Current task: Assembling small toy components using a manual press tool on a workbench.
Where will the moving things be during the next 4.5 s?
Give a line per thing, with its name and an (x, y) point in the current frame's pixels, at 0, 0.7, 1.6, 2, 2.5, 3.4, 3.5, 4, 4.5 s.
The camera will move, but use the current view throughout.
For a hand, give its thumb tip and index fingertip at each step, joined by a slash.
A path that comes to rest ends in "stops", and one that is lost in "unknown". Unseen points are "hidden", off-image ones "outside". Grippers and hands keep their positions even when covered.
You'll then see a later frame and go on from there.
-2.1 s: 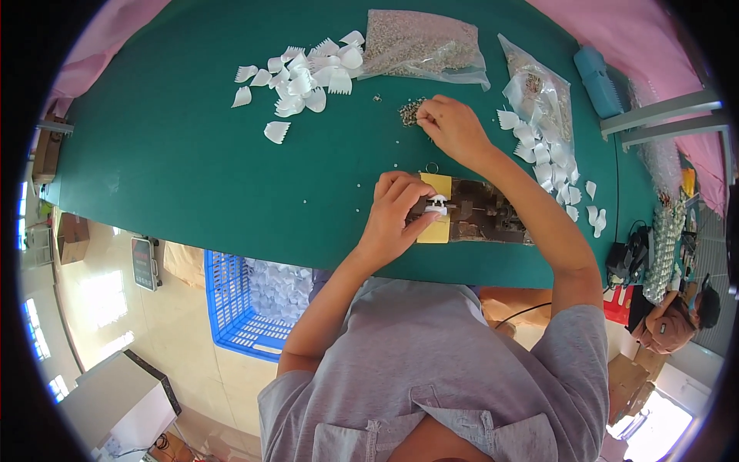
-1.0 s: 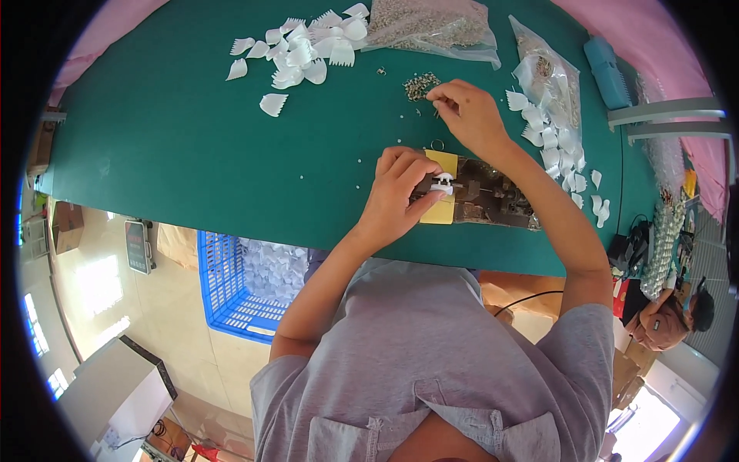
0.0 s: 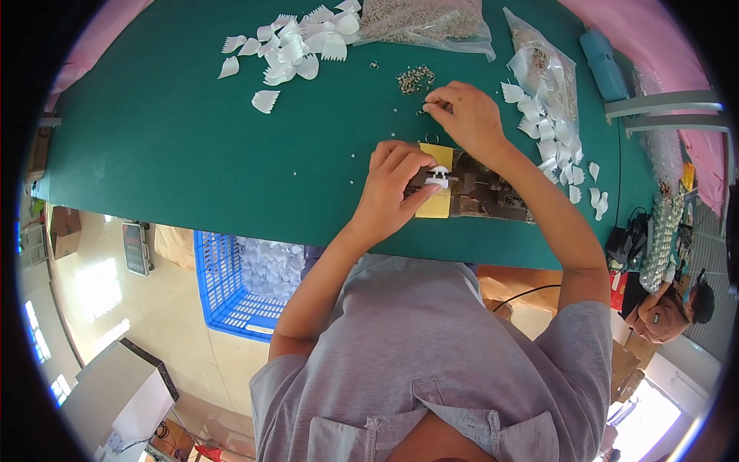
red-handled press lever: hidden hidden (561, 201) (561, 201) (561, 201) (561, 201) (561, 201) (554, 195) (588, 205)
small metal spring: (425, 110) (450, 155) (436, 171) (434, 169) (428, 169) hidden hidden hidden hidden
right hand: (431, 109)/(433, 107) (456, 154)/(457, 152) (448, 176)/(452, 174) (440, 174)/(447, 167) (436, 177)/(444, 166) (494, 175)/(495, 171) (496, 177)/(497, 172) (551, 189)/(551, 180) (612, 185)/(593, 186)

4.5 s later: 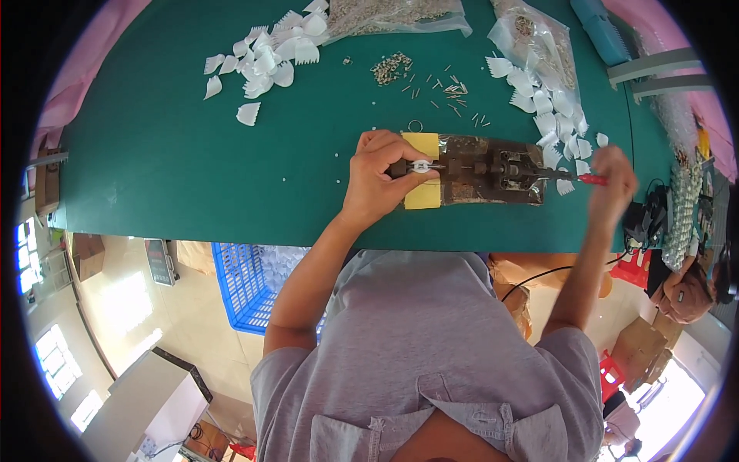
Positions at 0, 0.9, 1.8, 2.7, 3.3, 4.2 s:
red-handled press lever: (592, 179) (583, 177) (563, 179) stops
white toothed clip half: (248, 113) (248, 113) (263, 137) (421, 178) (418, 175) (419, 171)
white toothed clip half: hidden hidden (559, 139) (482, 148) (414, 161) (420, 159)
left hand: (427, 175)/(422, 162) (420, 169)/(409, 156) (270, 131)/(267, 125) (410, 184)/(409, 169) (407, 177)/(405, 127) (415, 176)/(411, 157)
right hand: (618, 154)/(597, 157) (612, 152)/(602, 182) (558, 140)/(561, 129) (435, 149)/(431, 142) (424, 161)/(418, 150) (443, 107)/(448, 103)

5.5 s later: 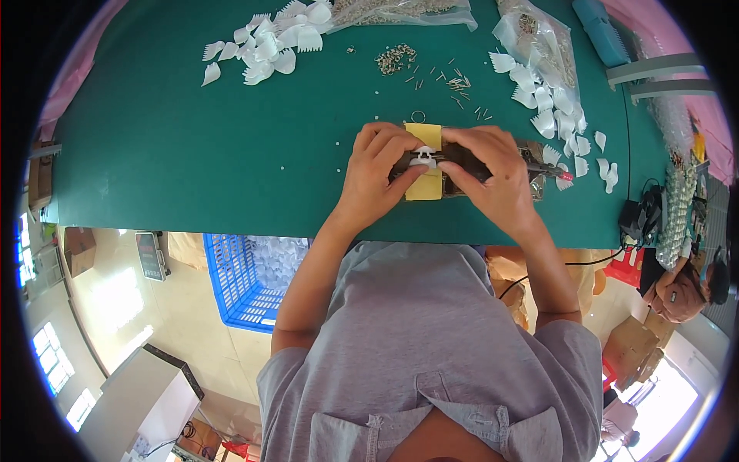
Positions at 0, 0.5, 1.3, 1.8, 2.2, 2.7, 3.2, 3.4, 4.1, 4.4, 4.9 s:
white toothed clip half: (424, 163) (419, 162) (428, 167) (439, 168) (443, 168) (444, 166) (445, 167) (444, 166) stops
white toothed clip half: (425, 150) (419, 151) (429, 155) (440, 156) (443, 156) (446, 154) (447, 156) (445, 156) stops
small metal spring: hidden hidden hidden hidden hidden hidden (427, 82) (440, 126) (443, 158) (442, 157) hidden
left hand: (418, 169)/(417, 148) (416, 168)/(418, 139) (428, 171)/(428, 150) (437, 172)/(434, 152) (438, 172)/(437, 150) (439, 170)/(440, 147) (442, 172)/(440, 148) (438, 171)/(438, 150) (437, 170)/(437, 150) (434, 169)/(437, 149) (445, 172)/(435, 154)
right hand: (446, 167)/(448, 141) (511, 181)/(526, 146) (540, 187)/(547, 166) (456, 99)/(462, 95) (414, 74)/(417, 68) (426, 59)/(428, 57) (427, 72)/(428, 67) (447, 122)/(448, 120) (454, 160)/(454, 155) (452, 158)/(455, 154) (456, 149)/(458, 131)

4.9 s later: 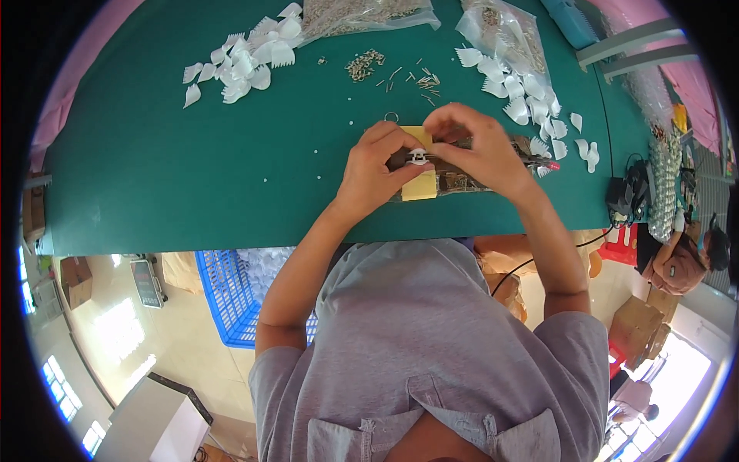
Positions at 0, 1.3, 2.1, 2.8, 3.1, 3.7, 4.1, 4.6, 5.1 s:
red-handled press lever: (551, 165) (574, 162) (550, 166) stops
white toothed clip half: (418, 161) (393, 156) hidden hidden hidden hidden hidden hidden hidden
white toothed clip half: (418, 151) (392, 143) hidden hidden hidden hidden hidden hidden hidden
white toothed clip half: hidden hidden (250, 71) (414, 179) (414, 180) (411, 169) (412, 166) (418, 165) (418, 164)
white toothed clip half: hidden hidden hidden hidden (532, 145) (531, 143) (438, 121) (416, 152) (418, 152)
left hand: (424, 168)/(412, 152) (396, 155)/(382, 137) (248, 76)/(251, 62) (404, 184)/(415, 174) (406, 186)/(413, 176) (404, 175)/(408, 163) (405, 170)/(392, 127) (411, 174)/(399, 125) (411, 171)/(407, 149)
right hand: (432, 144)/(432, 127) (602, 135)/(595, 166) (558, 161)/(557, 155) (548, 161)/(542, 160) (555, 149)/(552, 146) (536, 156)/(537, 148) (450, 123)/(444, 107) (431, 164)/(428, 143) (469, 118)/(468, 107)

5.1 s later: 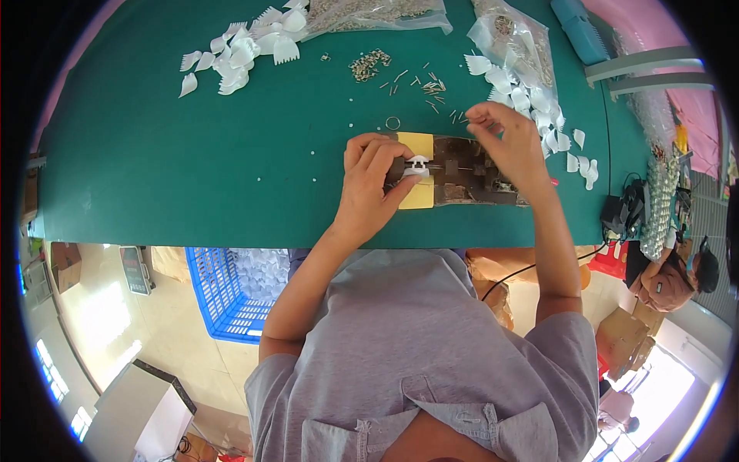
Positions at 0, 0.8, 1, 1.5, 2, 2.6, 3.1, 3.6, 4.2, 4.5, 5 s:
red-handled press lever: (553, 181) (553, 181) (553, 181) (553, 181) (553, 181) (553, 181) (553, 181) (553, 181) (553, 181) (555, 180) (579, 185)
thin metal pin: (465, 120) (431, 164) (431, 165) hidden hidden hidden hidden hidden hidden hidden hidden
small metal spring: hidden hidden hidden hidden hidden (398, 104) (420, 157) (415, 163) hidden hidden hidden
right hand: (472, 128)/(473, 117) (442, 168)/(442, 156) (438, 170)/(441, 156) (407, 81)/(403, 75) (399, 72)/(401, 70) (405, 102)/(404, 98) (429, 155)/(434, 150) (425, 167)/(429, 161) (482, 142)/(481, 134) (560, 169)/(553, 168) (610, 162)/(596, 170)

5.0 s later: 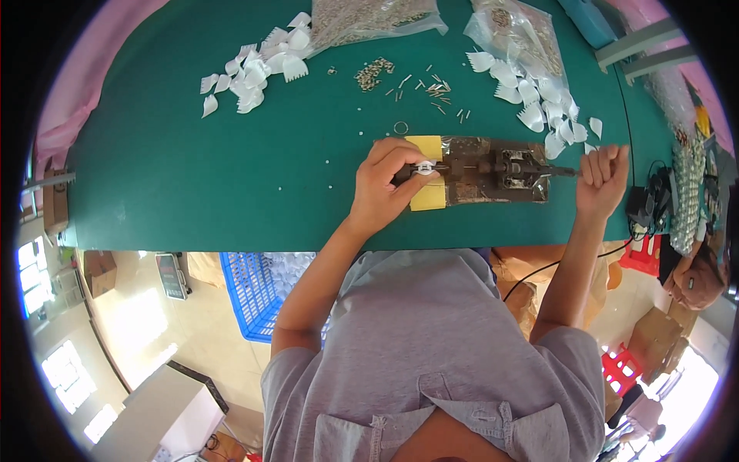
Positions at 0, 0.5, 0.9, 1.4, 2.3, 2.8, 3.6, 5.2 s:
red-handled press lever: (595, 174) (577, 173) (575, 174) (565, 174) stops
white toothed clip half: (294, 68) (294, 68) (292, 81) (398, 192) (427, 177) stops
white toothed clip half: (531, 118) (531, 118) (531, 118) (533, 115) (429, 153) (423, 163) (426, 163) (429, 167)
thin metal pin: hidden hidden hidden hidden hidden hidden (443, 109) (444, 169)
left hand: (425, 173)/(420, 163) (259, 161)/(253, 152) (294, 73)/(288, 58) (394, 207)/(400, 192) (421, 179)/(401, 142) (422, 182)/(407, 140) (425, 181)/(416, 139) (427, 183)/(428, 160)
right hand: (626, 148)/(611, 158) (599, 149)/(595, 160) (594, 151)/(582, 154) (531, 129)/(539, 110) (432, 164)/(428, 148) (433, 164)/(426, 151) (447, 112)/(454, 109) (456, 128)/(454, 113)

